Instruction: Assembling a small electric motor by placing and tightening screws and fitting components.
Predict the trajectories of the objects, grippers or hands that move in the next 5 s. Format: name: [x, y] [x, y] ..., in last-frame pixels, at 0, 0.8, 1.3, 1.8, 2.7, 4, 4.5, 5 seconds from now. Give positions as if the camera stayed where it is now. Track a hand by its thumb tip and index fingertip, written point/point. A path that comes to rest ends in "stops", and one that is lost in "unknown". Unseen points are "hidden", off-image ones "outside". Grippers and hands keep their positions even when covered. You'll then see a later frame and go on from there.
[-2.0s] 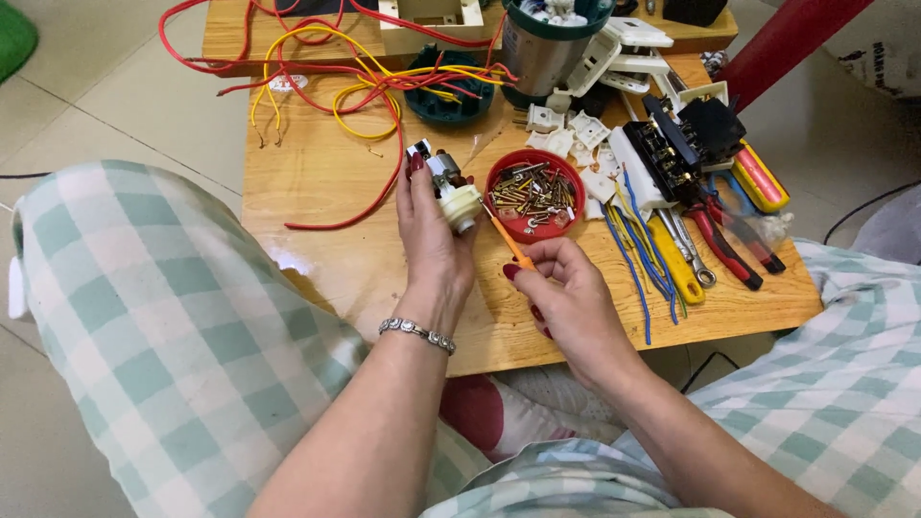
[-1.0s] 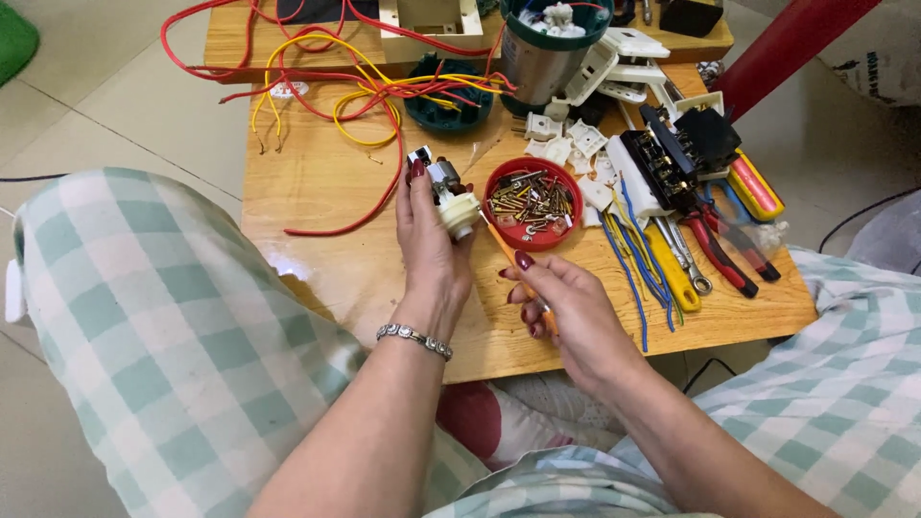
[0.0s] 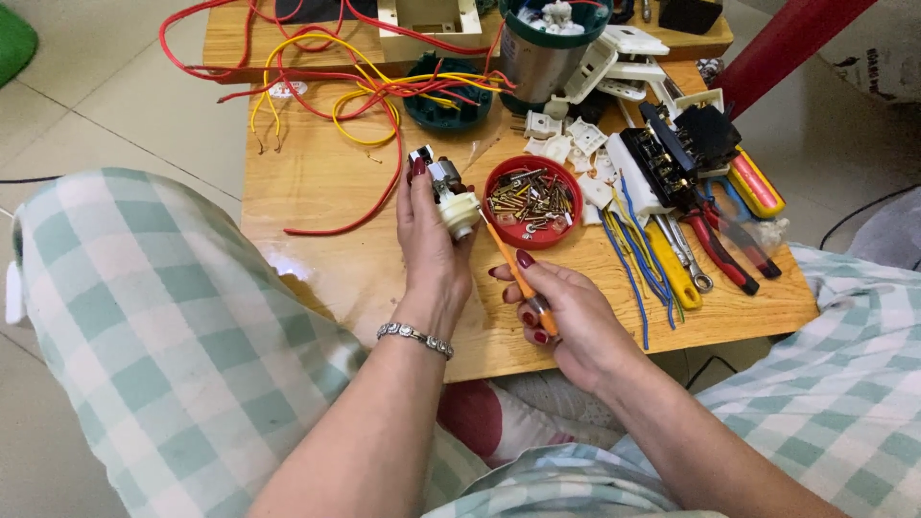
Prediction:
small electric motor with cream plastic end: [448, 194] [447, 192] [445, 192] [448, 192] [445, 196] [448, 189] [452, 176] [440, 185]
orange screwdriver: [518, 273] [513, 261] [510, 250] [510, 254] [511, 258] [495, 244] [504, 246] [505, 250]
left hand: [421, 163]/[409, 163] [420, 159]/[408, 161] [418, 165]/[405, 164] [421, 162]/[414, 159] [415, 167]/[411, 168] [407, 154]/[427, 162] [430, 158]/[435, 166] [419, 156]/[426, 176]
right hand: [522, 254]/[505, 274] [519, 255]/[489, 256] [510, 265]/[498, 250] [518, 252]/[492, 251] [519, 252]/[492, 244] [494, 242]/[478, 238] [508, 250]/[498, 240] [501, 267]/[495, 242]

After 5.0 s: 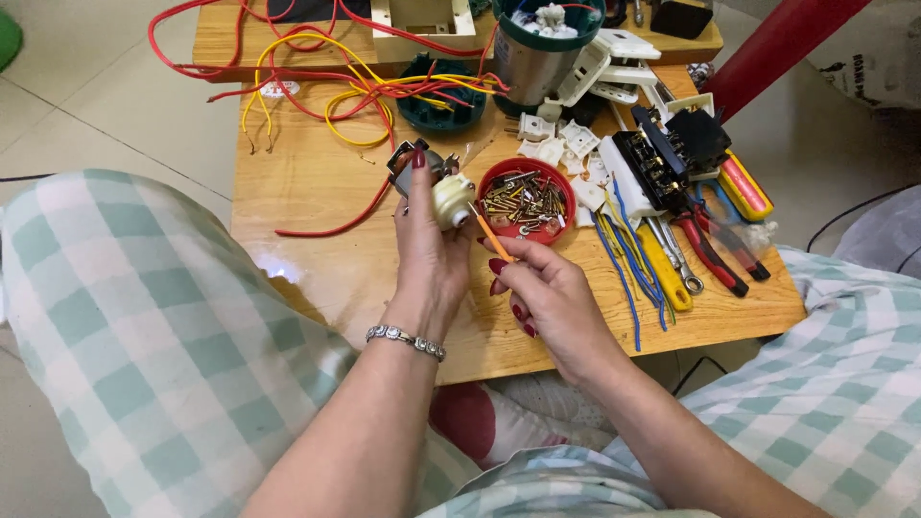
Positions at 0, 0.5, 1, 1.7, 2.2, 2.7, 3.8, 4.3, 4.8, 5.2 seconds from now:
orange screwdriver: [502, 252] [508, 248] [508, 246] [511, 247] [522, 263] [512, 249] [511, 246] [513, 252] [522, 266] [517, 255]
left hand: [417, 157]/[424, 176] [420, 167]/[425, 185] [424, 168]/[425, 184] [426, 168]/[427, 182] [439, 161]/[420, 179] [437, 170]/[419, 184] [441, 170]/[420, 178] stops
right hand: [499, 268]/[492, 243] [505, 263]/[499, 235] [507, 260]/[501, 235] [507, 262]/[504, 233] [521, 248]/[494, 239] [518, 260]/[517, 257] [515, 258]/[502, 256] [514, 263]/[508, 244] [522, 245]/[516, 250] [527, 251]/[503, 245]

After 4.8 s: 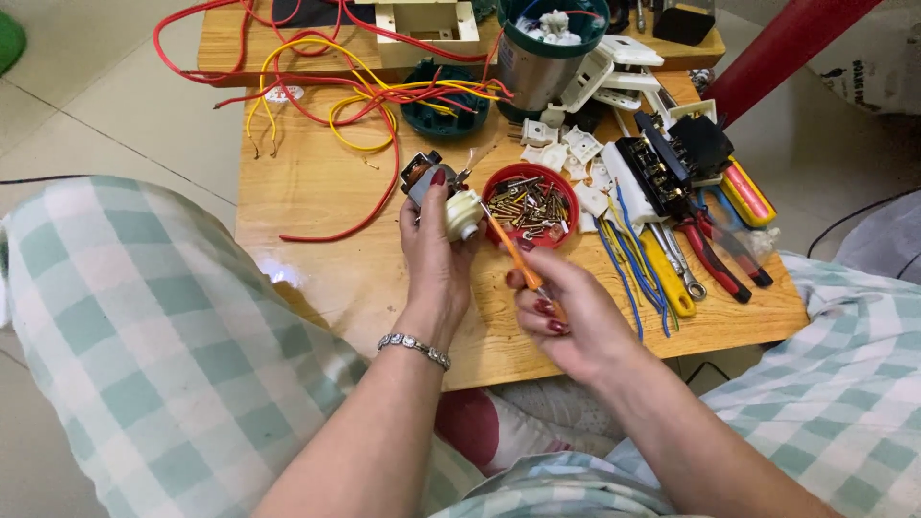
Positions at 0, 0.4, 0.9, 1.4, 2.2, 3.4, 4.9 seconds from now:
small electric motor with cream plastic end: [445, 197] [448, 197] [446, 197] [448, 193] [452, 194] [453, 193] [427, 165]
orange screwdriver: [524, 268] [518, 257] [518, 249] [523, 248] [527, 259] [584, 226] hidden
left hand: [440, 177]/[421, 186] [444, 178]/[427, 183] [441, 173]/[421, 184] [443, 172]/[432, 180] [451, 173]/[434, 179] [423, 173]/[464, 191] [464, 185]/[404, 142]
right hand: [524, 247]/[517, 252] [529, 252]/[505, 247] [516, 267]/[512, 237] [524, 266]/[513, 230] [529, 243]/[504, 237] [596, 249]/[591, 214] [541, 224]/[534, 213]

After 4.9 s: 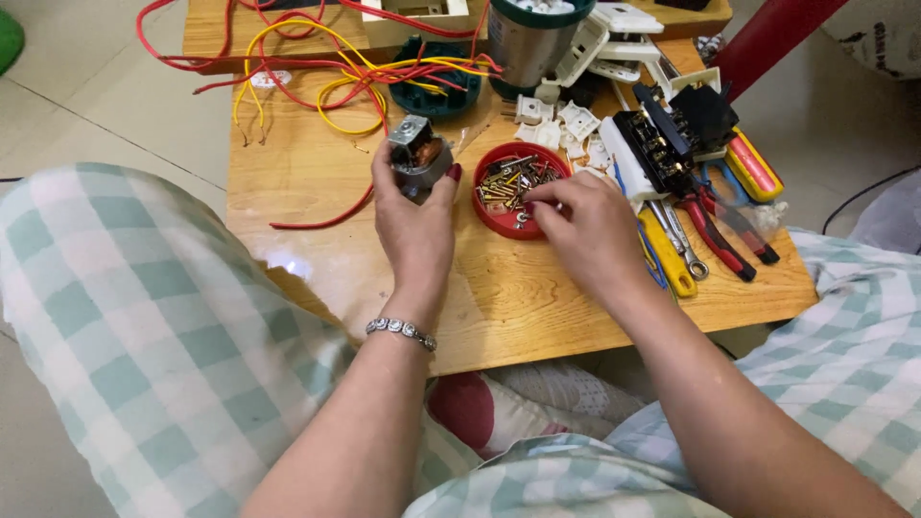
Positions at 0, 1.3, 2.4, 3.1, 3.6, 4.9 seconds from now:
small electric motor with cream plastic end: [417, 155] [501, 171] [499, 171] [504, 176] [492, 165] [441, 181]
left hand: [455, 174]/[394, 133] [530, 206]/[486, 135] [525, 207]/[487, 134] [528, 213]/[493, 138] [520, 205]/[480, 130] [471, 205]/[421, 159]
right hand: [535, 212]/[528, 201] [561, 176]/[558, 165] [559, 167]/[554, 148] [540, 169]/[541, 160] [579, 144]/[563, 146] [550, 207]/[560, 199]

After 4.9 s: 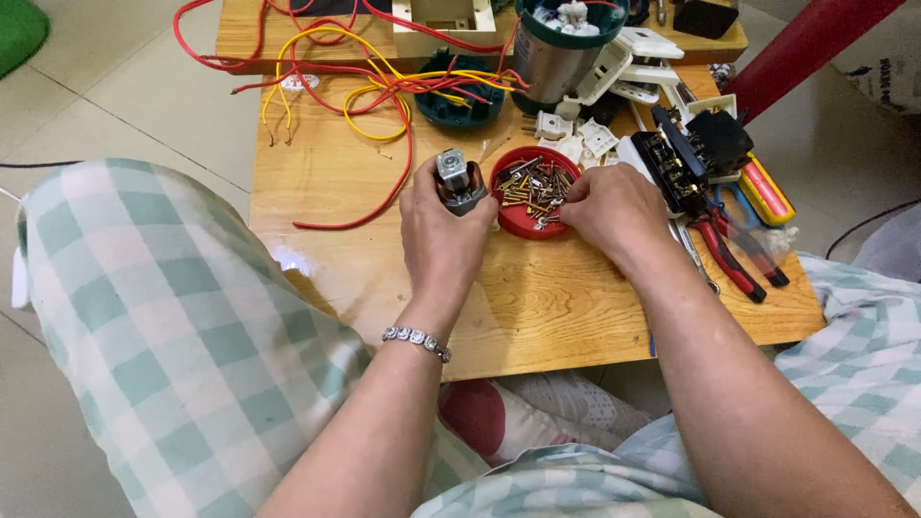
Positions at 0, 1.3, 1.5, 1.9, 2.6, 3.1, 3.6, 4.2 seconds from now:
small electric motor with cream plastic end: [458, 183] [474, 198] [473, 199] [485, 197] [488, 203] [492, 208] stops
left hand: [487, 207]/[438, 160] [513, 191]/[466, 186] [512, 183]/[462, 181] [499, 167]/[467, 177] [507, 173]/[470, 187] [525, 186]/[482, 192] [526, 184]/[489, 198] [525, 185]/[492, 198]
right hand: [563, 213]/[573, 206] [541, 219]/[529, 203] [540, 215]/[530, 197] [536, 212]/[532, 199] [550, 210]/[550, 202] [545, 214]/[543, 192] [548, 208]/[539, 199] [541, 207]/[537, 205]

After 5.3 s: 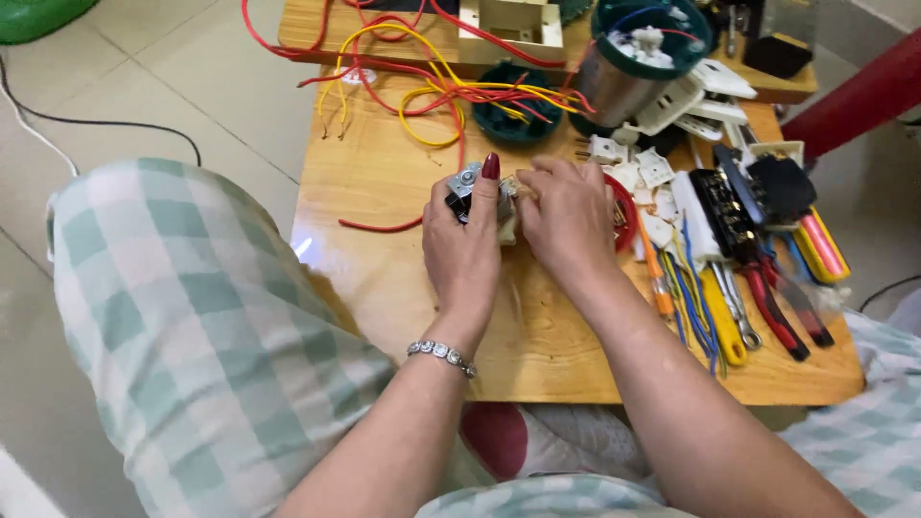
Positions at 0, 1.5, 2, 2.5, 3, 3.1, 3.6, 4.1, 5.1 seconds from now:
small electric motor with cream plastic end: [479, 199] [424, 175] [458, 180] [522, 232] [517, 241] [520, 244] [519, 242] [523, 253] [528, 257]
dark green round plastic cover: [515, 105] [537, 196] [509, 280] [528, 286] [523, 287] [523, 288] [529, 285] stops
left hand: [494, 166]/[476, 184] [436, 142]/[419, 157] [458, 153]/[461, 165] [553, 203]/[518, 201] [548, 217]/[518, 213] [554, 224]/[521, 214] [551, 224]/[510, 220] [564, 239]/[522, 226] [563, 245]/[528, 228]
right hand: [526, 197]/[518, 179] [575, 216]/[579, 193] [574, 322]/[544, 297] [578, 288]/[576, 243] [562, 294]/[567, 260] [559, 294]/[566, 259] [558, 292]/[568, 252] [562, 290]/[566, 252] [558, 291]/[554, 258]

